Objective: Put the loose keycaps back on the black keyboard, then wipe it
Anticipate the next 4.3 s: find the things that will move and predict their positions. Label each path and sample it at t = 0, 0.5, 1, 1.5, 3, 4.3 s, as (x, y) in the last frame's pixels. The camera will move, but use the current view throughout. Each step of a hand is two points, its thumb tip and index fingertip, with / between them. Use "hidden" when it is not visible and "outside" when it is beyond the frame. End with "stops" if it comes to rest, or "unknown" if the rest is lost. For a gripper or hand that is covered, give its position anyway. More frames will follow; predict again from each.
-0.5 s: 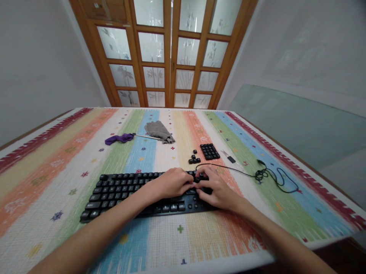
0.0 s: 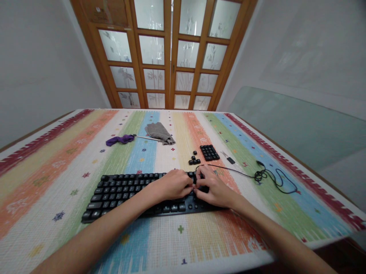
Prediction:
black keycap: (195, 152) (195, 152) (195, 153) (196, 151) (198, 184) (198, 183)
left hand: (191, 188)/(189, 191) (191, 187)/(186, 190) (186, 179)/(181, 183) (189, 174)/(184, 178) (192, 194)/(196, 192) (194, 193)/(194, 192)
right hand: (196, 189)/(197, 192) (200, 165)/(201, 171) (198, 152)/(196, 153) (198, 151)/(197, 151) (203, 186)/(198, 188) (201, 188)/(199, 191)

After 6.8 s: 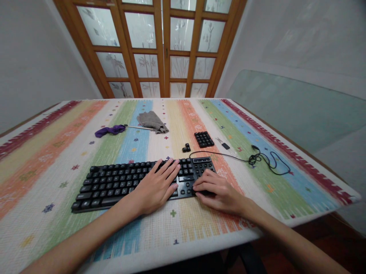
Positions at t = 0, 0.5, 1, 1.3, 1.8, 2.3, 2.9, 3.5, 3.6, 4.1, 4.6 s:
black arrow keycap: (184, 150) (184, 150) (184, 150) (184, 149) (183, 147) (181, 189) (183, 190) stops
left hand: (177, 187)/(182, 168) (181, 186)/(185, 173) (189, 178)/(192, 176) (183, 149)/(183, 146) (182, 148)/(182, 148) (181, 194)/(183, 191) (183, 194)/(187, 192) (184, 195)/(184, 196) (184, 195)/(183, 197) (184, 193)/(186, 193) (180, 184)/(185, 177)
right hand: (198, 193)/(193, 193) (198, 193)/(196, 197) (197, 195)/(195, 197) (197, 192)/(198, 200) (199, 181)/(197, 185) (194, 185)/(191, 188) (190, 192)/(186, 194) (188, 193)/(183, 195) (187, 194)/(182, 196) (191, 168)/(189, 171) (192, 144)/(186, 148)

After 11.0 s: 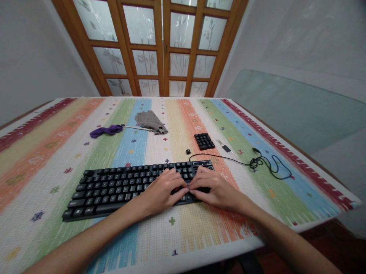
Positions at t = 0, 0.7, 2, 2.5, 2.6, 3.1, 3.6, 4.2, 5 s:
black keyboard: (145, 187) (145, 187) (145, 187) (145, 187) (145, 187) (145, 187) (145, 187) (145, 188) (135, 190)
black arrow keycap: (188, 188) (173, 194) stops
black arrow keycap: (188, 151) (188, 151) (189, 197) (190, 196) (190, 197) (189, 196) (189, 197) (174, 200) (174, 200)
left hand: (188, 190)/(186, 193) (187, 188)/(185, 193) (186, 200)/(188, 197) (188, 199)/(186, 202) (188, 200)/(185, 204) (188, 202)/(182, 207) (189, 203)/(183, 208) (197, 204)/(199, 172) (189, 205)/(191, 173)
right hand: (191, 190)/(189, 194) (195, 159)/(193, 161) (193, 202)/(189, 202) (194, 201)/(190, 202) (195, 200)/(190, 202) (194, 200)/(190, 202) (194, 201)/(189, 203) (224, 176)/(221, 181) (212, 180)/(211, 190)

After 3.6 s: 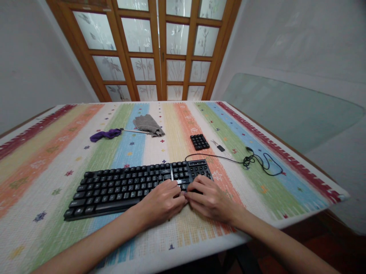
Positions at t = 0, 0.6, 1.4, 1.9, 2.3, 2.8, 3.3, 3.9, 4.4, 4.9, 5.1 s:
black keyboard: (142, 186) (143, 188) (134, 190) (130, 192) stops
black arrow keycap: (185, 195) (171, 198) stops
black numpad keycap: (192, 137) (192, 137) (192, 137) (192, 137) (192, 137) (189, 136) (182, 145) (181, 167) stops
left hand: (185, 201)/(179, 205) (193, 201)/(195, 171) (185, 202)/(187, 172) (182, 199)/(179, 165) (182, 197)/(180, 165) unknown
right hand: (189, 198)/(186, 200) (218, 174)/(216, 179) (207, 179)/(207, 189) (212, 155)/(213, 164) (197, 137)/(196, 138) (190, 137)/(190, 139) (182, 146)/(183, 147) (182, 170)/(183, 171) (181, 172)/(181, 173) (184, 172)/(180, 167) (185, 172)/(181, 168)

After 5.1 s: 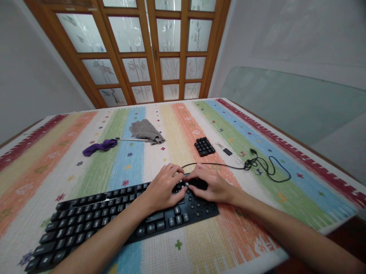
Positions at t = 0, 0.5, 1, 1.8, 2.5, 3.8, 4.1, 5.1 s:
black numpad keycap: (198, 140) (198, 140) (198, 140) (198, 140) (196, 139) (192, 182) stops
left hand: (186, 187)/(188, 184) (186, 185)/(188, 187) (186, 188)/(188, 187) (186, 185)/(187, 185) (182, 178)/(188, 172) (188, 191)/(198, 186) (189, 192)/(197, 186) (191, 195)/(195, 189)
right hand: (191, 185)/(187, 181) (191, 186)/(187, 188) (191, 184)/(187, 189) (200, 151)/(198, 153) (196, 139)/(195, 141) (194, 184)/(193, 181) (194, 184)/(191, 182) (199, 165)/(197, 166)

